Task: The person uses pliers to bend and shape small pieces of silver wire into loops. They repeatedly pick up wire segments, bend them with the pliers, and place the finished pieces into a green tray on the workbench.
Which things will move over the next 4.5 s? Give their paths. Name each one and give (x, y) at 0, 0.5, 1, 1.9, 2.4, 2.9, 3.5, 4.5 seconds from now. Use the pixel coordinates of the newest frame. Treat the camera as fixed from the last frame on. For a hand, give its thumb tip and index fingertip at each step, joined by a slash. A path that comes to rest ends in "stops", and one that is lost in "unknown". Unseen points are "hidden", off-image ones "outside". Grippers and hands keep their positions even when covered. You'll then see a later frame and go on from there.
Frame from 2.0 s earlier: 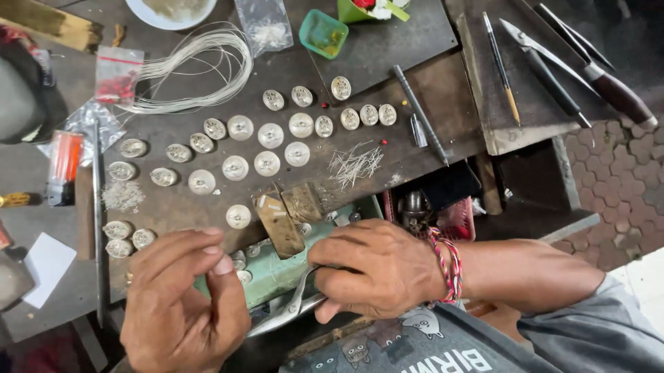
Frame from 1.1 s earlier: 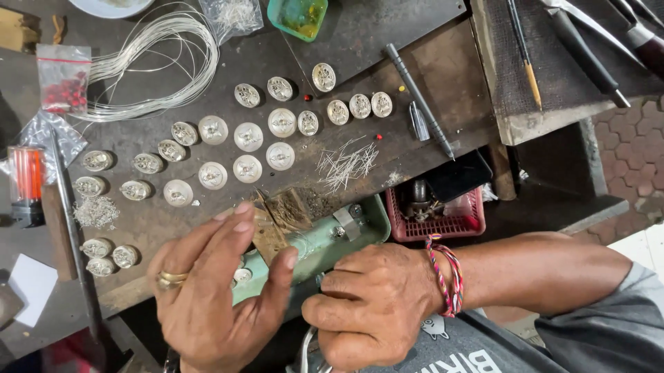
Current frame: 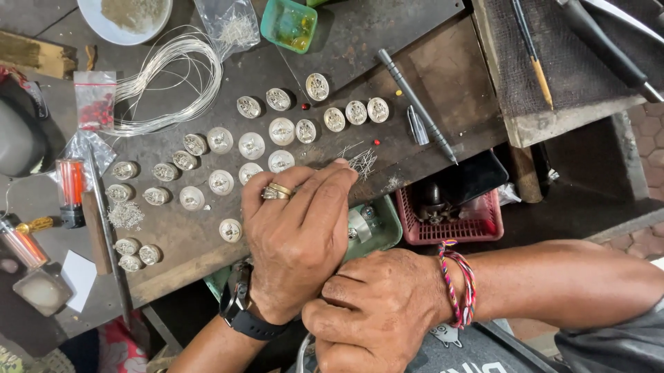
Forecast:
steel pliers: (303, 361) (302, 358) (302, 357) (295, 363) (288, 364) (289, 364) outside (278, 330)
small bunch of silver wire segments: (351, 166) (346, 170) (345, 173) (343, 172) (340, 175) (339, 176) (262, 205) (203, 237)
left hand: (337, 167)/(350, 173) (340, 177)/(336, 171) (337, 176)/(340, 172) (310, 173)/(323, 197) (315, 173)/(315, 191) (313, 175)/(315, 191) (207, 230)/(186, 260) (127, 271)/(119, 294)
right hand: (317, 352)/(338, 340) (315, 349)/(340, 339) (314, 352)/(337, 337) outside/(331, 331) outside/(325, 324) outside/(326, 325) outside/(315, 330) (276, 344)/(295, 298)

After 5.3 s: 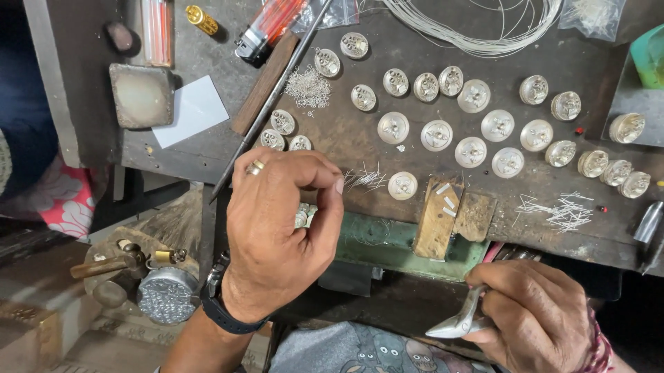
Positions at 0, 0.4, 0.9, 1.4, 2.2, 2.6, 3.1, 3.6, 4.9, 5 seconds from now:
steel pliers: (465, 321) (495, 302) (507, 311) (542, 308) (631, 326) (574, 284) (569, 276) (557, 272) (536, 282) (536, 280)
single short silver wire piece: hidden hidden (355, 196) (433, 254) (418, 262) (320, 191) (315, 187) hidden hidden hidden
left hand: (330, 178)/(328, 187) (340, 194)/(319, 196) (340, 191)/(340, 194) (414, 234)/(401, 239) (403, 249)/(385, 237) (306, 184)/(295, 176) (302, 185)/(296, 172) (309, 189)/(311, 183) (326, 207)/(335, 208) (327, 204)/(335, 209)
right hand: (477, 338)/(489, 306) (494, 328)/(509, 304) (512, 340)/(525, 316) (536, 333)/(525, 303) (535, 314)/(535, 285) (502, 281)/(498, 266) (504, 267)/(494, 260) (491, 261)/(489, 252) (482, 271)/(495, 273) (480, 271)/(489, 273)

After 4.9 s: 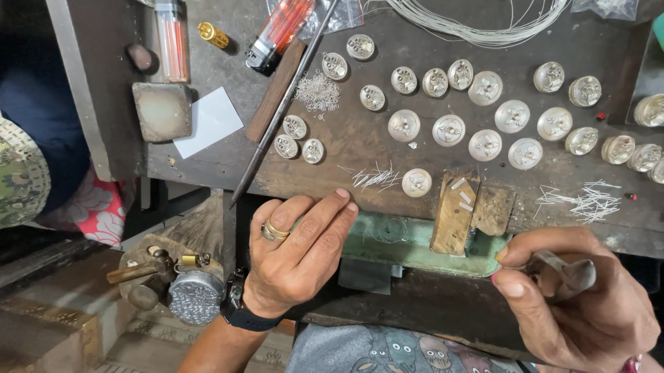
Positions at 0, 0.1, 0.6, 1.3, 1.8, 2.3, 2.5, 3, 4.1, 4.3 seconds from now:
steel pliers: (565, 276) (565, 274) (568, 275) (569, 272) (559, 269) (587, 300) (635, 338) (603, 328) (598, 266) (567, 281)
single short silver wire piece: hidden hidden hidden hidden hidden hidden (563, 296) (552, 286) (530, 281) (525, 281)
left hand: (344, 207)/(353, 209) (345, 205)/(353, 209) (347, 210)/(354, 212) (332, 215)/(336, 216) (329, 214)/(330, 216) (432, 256)/(450, 244) (553, 295)/(547, 256) (543, 293)/(545, 256) (522, 276)/(523, 266) (517, 279)/(520, 270)
right hand: (507, 267)/(520, 268) (505, 266)/(515, 268) (506, 268)/(511, 261) (511, 270)/(510, 271) (504, 264)/(535, 279) (537, 296)/(584, 313) (570, 315)/(637, 339) (565, 292)/(618, 326) (636, 324)/(574, 296) (613, 335)/(555, 327)

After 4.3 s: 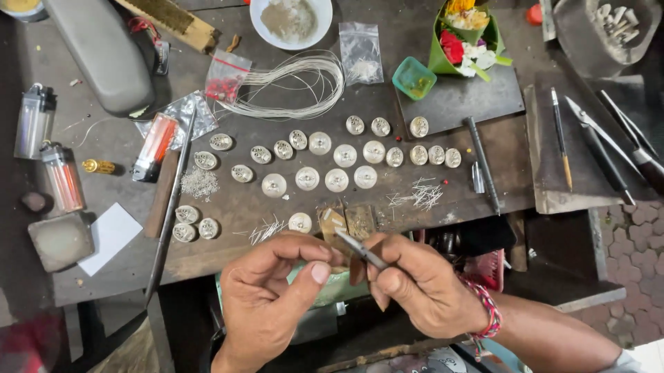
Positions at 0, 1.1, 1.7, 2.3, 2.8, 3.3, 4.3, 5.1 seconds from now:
steel pliers: (365, 255) (363, 15) (411, 12) (394, 132) (449, 25) (407, 127) (342, 284) (341, 287)
single short silver wire piece: (332, 264) (330, 274) (327, 268) (320, 282) (320, 272) (321, 276) (304, 269) (303, 272)
clear plastic bag of silver bits: (361, 54) (363, 60) (375, 49) (344, 221) (379, 73) (354, 31) stops
left hand: (326, 265)/(327, 258) (322, 275)/(324, 272) (318, 272)/(321, 266) (313, 289)/(314, 280) (312, 272)/(316, 267) (313, 276)/(314, 270) (288, 273)/(292, 266) (284, 279)/(291, 274)
right hand: (387, 278)/(379, 290) (357, 41)/(388, 35) (372, 44)/(389, 50) (369, 197)/(370, 186) (391, 47)/(402, 58) (471, 13)/(496, 37) (358, 282)/(382, 302) (358, 287)/(378, 309)

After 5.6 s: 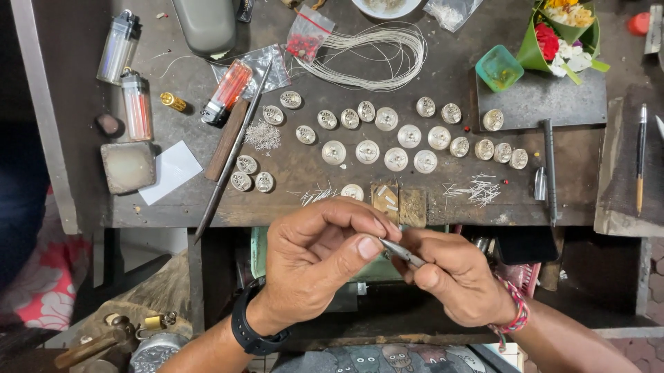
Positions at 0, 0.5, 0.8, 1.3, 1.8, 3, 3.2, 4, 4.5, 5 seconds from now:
steel pliers: (407, 256) (408, 250) (408, 253) (409, 253) (407, 250) (411, 243) (409, 238) (407, 232) (412, 235) (427, 239)
single short silver wire piece: (381, 240) (380, 236) (381, 234) (382, 235) (380, 234) (382, 226) (379, 218) (378, 216) (379, 220) (391, 227)
left hand: (376, 243)/(376, 234) (374, 239)/(377, 233) (373, 238)/(379, 231) (376, 239)/(380, 230) (375, 238)/(377, 230) (380, 229)/(385, 218) (377, 224)/(387, 211) (376, 222)/(383, 209) (375, 219)/(380, 212) (388, 226)/(402, 220)
right hand: (424, 275)/(427, 286) (424, 267)/(429, 279) (435, 265)/(442, 285) (435, 264)/(448, 285) (420, 270)/(427, 275) (432, 262)/(435, 281) (418, 258)/(427, 259) (408, 251)/(425, 238) (437, 253)/(442, 258) (455, 255)/(474, 261)

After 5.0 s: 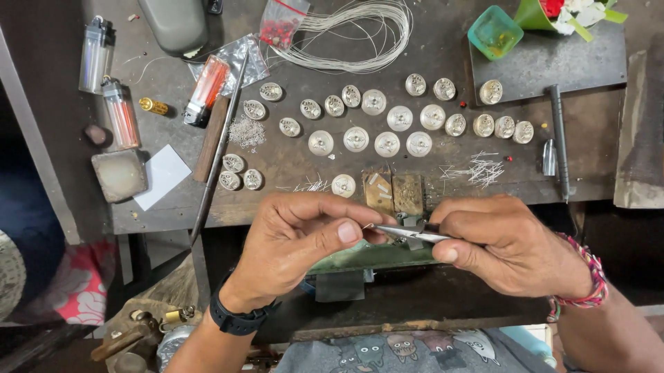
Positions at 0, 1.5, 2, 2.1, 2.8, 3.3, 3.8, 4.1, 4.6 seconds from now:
steel pliers: (412, 234) (388, 236) (389, 235) (390, 234) (391, 237) (392, 235) (390, 237) (391, 234) (382, 239)
single short silver wire piece: (369, 226) (354, 216) (355, 216) (356, 216) (356, 219) (356, 218) (356, 218) (354, 216) (334, 220)
left hand: (358, 228)/(378, 219) (343, 218)/(362, 214) (352, 228)/(355, 208) (354, 227)/(356, 208) (358, 230)/(358, 213) (357, 232)/(357, 210) (357, 229)/(355, 215) (354, 228)/(352, 204) (323, 217)/(319, 194)
right hand: (439, 251)/(465, 255) (403, 257)/(426, 267) (406, 257)/(414, 270) (406, 257)/(414, 269) (407, 259)/(430, 269) (408, 257)/(428, 267) (406, 258)/(429, 268) (406, 257)/(423, 264) (401, 262)/(405, 286)

